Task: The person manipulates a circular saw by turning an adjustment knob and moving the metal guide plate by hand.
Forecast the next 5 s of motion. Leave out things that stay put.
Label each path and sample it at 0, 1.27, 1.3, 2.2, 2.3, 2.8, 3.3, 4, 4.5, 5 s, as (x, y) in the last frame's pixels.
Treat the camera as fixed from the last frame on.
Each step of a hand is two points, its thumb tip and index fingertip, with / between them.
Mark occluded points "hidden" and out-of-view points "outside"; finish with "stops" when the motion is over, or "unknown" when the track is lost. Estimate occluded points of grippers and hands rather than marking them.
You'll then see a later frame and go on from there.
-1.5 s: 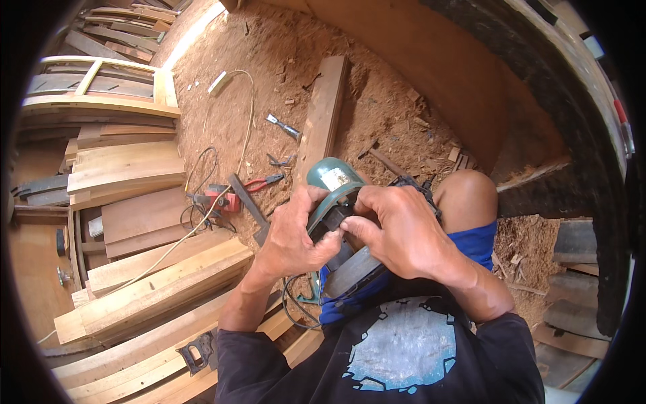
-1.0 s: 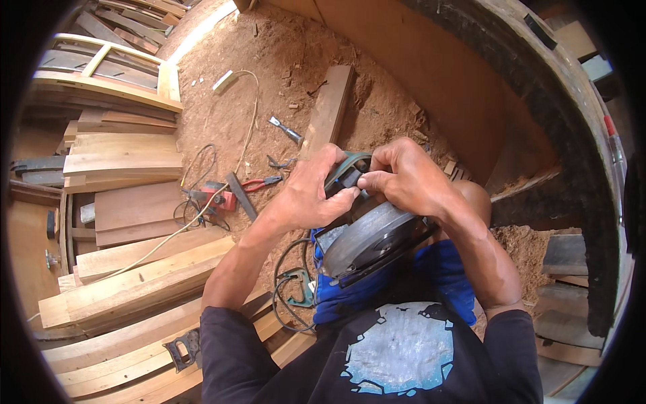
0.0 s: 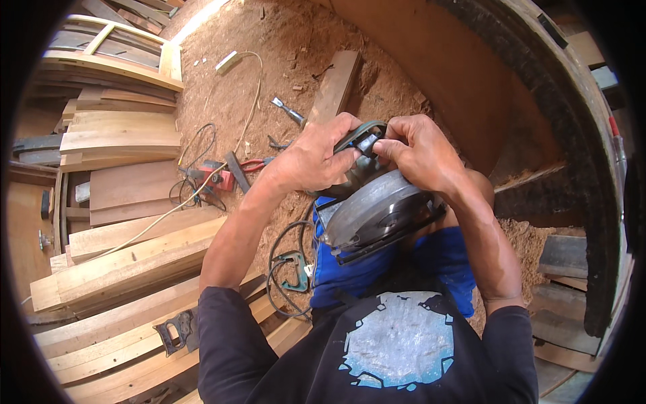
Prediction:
green circular saw: (376, 194) (376, 187) (376, 187) (375, 186) (374, 185) (371, 194) (372, 206) (362, 209) stops
left hand: (355, 156)/(358, 138) (348, 133)/(348, 117) (348, 131)/(348, 115) (350, 138)/(354, 118) (351, 140)/(355, 118) (357, 157)/(355, 136) (364, 171)/(365, 148) (366, 199)/(357, 174) (356, 198)/(359, 173) (337, 201)/(343, 175)
right hand: (378, 147)/(383, 152) (365, 135)/(388, 141) (364, 133)/(389, 139) (369, 129)/(384, 139) (369, 130)/(385, 139) (376, 150)/(388, 158) (387, 162)/(402, 167) (375, 187)/(389, 189) (372, 196)/(385, 196) (359, 198)/(375, 197)

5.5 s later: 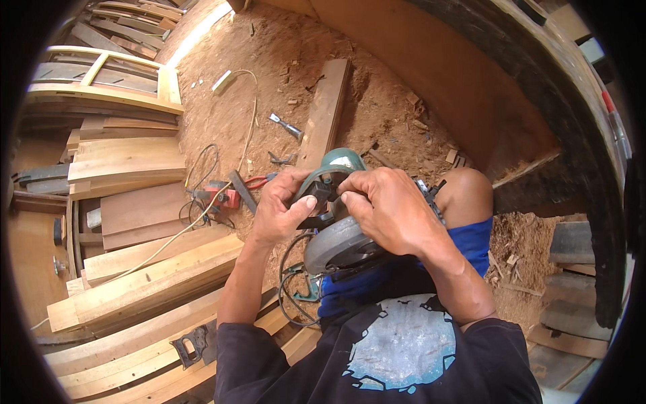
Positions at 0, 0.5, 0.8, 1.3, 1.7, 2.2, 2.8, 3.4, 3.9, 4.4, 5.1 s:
green circular saw: (348, 220) (332, 210) (329, 209) (330, 208) (330, 207) (343, 220) (353, 220) (349, 224) (353, 222) (360, 220) (369, 214)
left hand: (312, 200)/(317, 174) (285, 197)/(292, 173) (276, 198)/(287, 176) (267, 194)/(282, 174) (270, 198)/(285, 175) (331, 207)/(333, 177) (342, 200)/(349, 178) (347, 213)/(348, 188) (343, 205)/(344, 178) (346, 205)/(342, 181) (347, 184)/(352, 157)
right hand: (351, 198)/(348, 200) (338, 203)/(342, 208) (320, 218)/(324, 214) (299, 242)/(295, 209) (302, 245)/(300, 210) (348, 206)/(357, 205) (362, 204)/(371, 205) (361, 205)/(370, 205) (356, 194)/(373, 187) (364, 189)/(360, 176) (362, 177)/(363, 166)

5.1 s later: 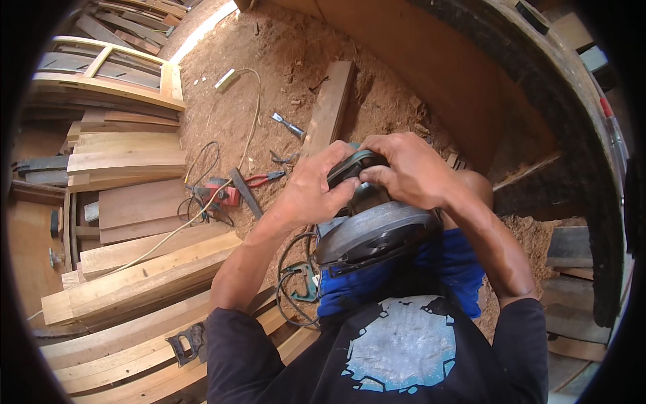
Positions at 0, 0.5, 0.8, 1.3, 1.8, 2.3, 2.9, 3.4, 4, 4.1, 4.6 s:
green circular saw: (373, 212) (376, 213) (378, 199) (378, 201) (378, 204) (373, 208) (374, 205) (380, 196) stops
left hand: (353, 182)/(359, 156) (356, 178)/(359, 155) (357, 153)/(365, 142) (365, 132)/(371, 141) (373, 160)/(370, 146) (350, 167)/(355, 148) (361, 157)/(364, 143) (384, 146)/(375, 127) (384, 146)/(375, 126) (385, 145)/(376, 128) (383, 150)/(377, 139)
right hand: (369, 175)/(370, 165) (387, 170)/(381, 163) (378, 148)/(382, 142) (386, 149)/(383, 141) (381, 158)/(379, 151) (393, 146)/(386, 132) (379, 165)/(364, 120) (395, 156)/(401, 135) (401, 155)/(402, 134) (398, 154)/(397, 132) (397, 159)/(394, 143)

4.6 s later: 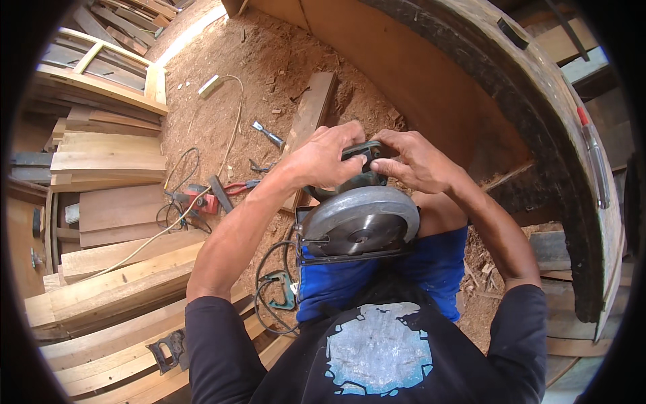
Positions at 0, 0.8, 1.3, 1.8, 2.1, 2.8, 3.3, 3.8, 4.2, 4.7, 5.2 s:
left hand: (360, 160)/(354, 149) (363, 154)/(359, 141) (362, 152)/(357, 143) (360, 152)/(354, 138) (363, 159)/(355, 146) (352, 170)/(352, 156) (348, 164)/(357, 149) (352, 161)/(352, 155) (350, 160)/(349, 151) (339, 166)/(357, 149) (342, 168)/(349, 152)
right hand: (373, 169)/(371, 154) (376, 172)/(368, 126) (374, 170)/(375, 142) (376, 169)/(372, 140) (379, 164)/(376, 135) (374, 164)/(375, 152) stops

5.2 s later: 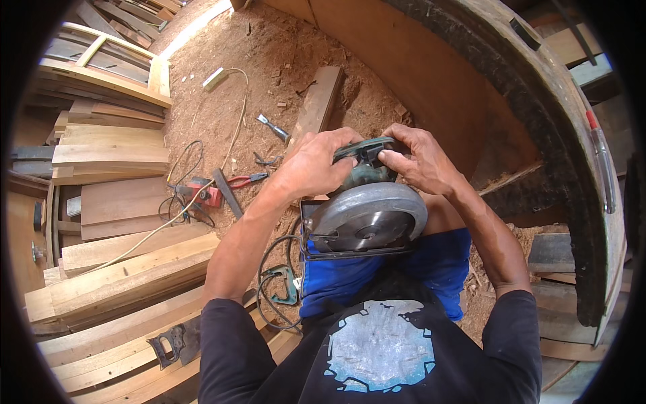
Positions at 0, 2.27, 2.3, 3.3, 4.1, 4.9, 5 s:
left hand: (349, 163)/(356, 147) (341, 157)/(344, 148) (341, 157)/(344, 148) (355, 158)/(365, 141) (370, 166)/(372, 154) (374, 159)/(373, 148) (370, 160)/(370, 149)
right hand: (384, 156)/(384, 148) (381, 154)/(380, 143) (381, 154)/(380, 144) (376, 156)/(380, 148) (383, 166)/(387, 160) (387, 151)/(377, 158) (384, 157)/(376, 159)

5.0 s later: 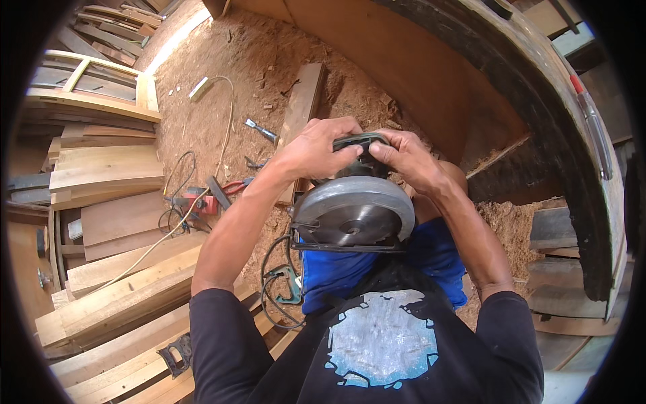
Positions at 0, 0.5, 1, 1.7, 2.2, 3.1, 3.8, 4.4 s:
green circular saw: (353, 198) (333, 209) (334, 212) (336, 209) (338, 209) (349, 193) stops
left hand: (354, 151)/(354, 141) (312, 169)/(319, 157) (320, 171)/(321, 163) (319, 166)/(320, 157) (317, 165)/(327, 151) (342, 141)/(341, 131) (349, 145)/(338, 138) (354, 143)/(342, 138)
right hand: (368, 147)/(360, 150) (328, 169)/(335, 161) (334, 173)/(341, 161) (338, 166)/(341, 154) (347, 167)/(333, 143) (365, 156)/(352, 131) (368, 156)/(356, 131) (368, 158)/(359, 135)

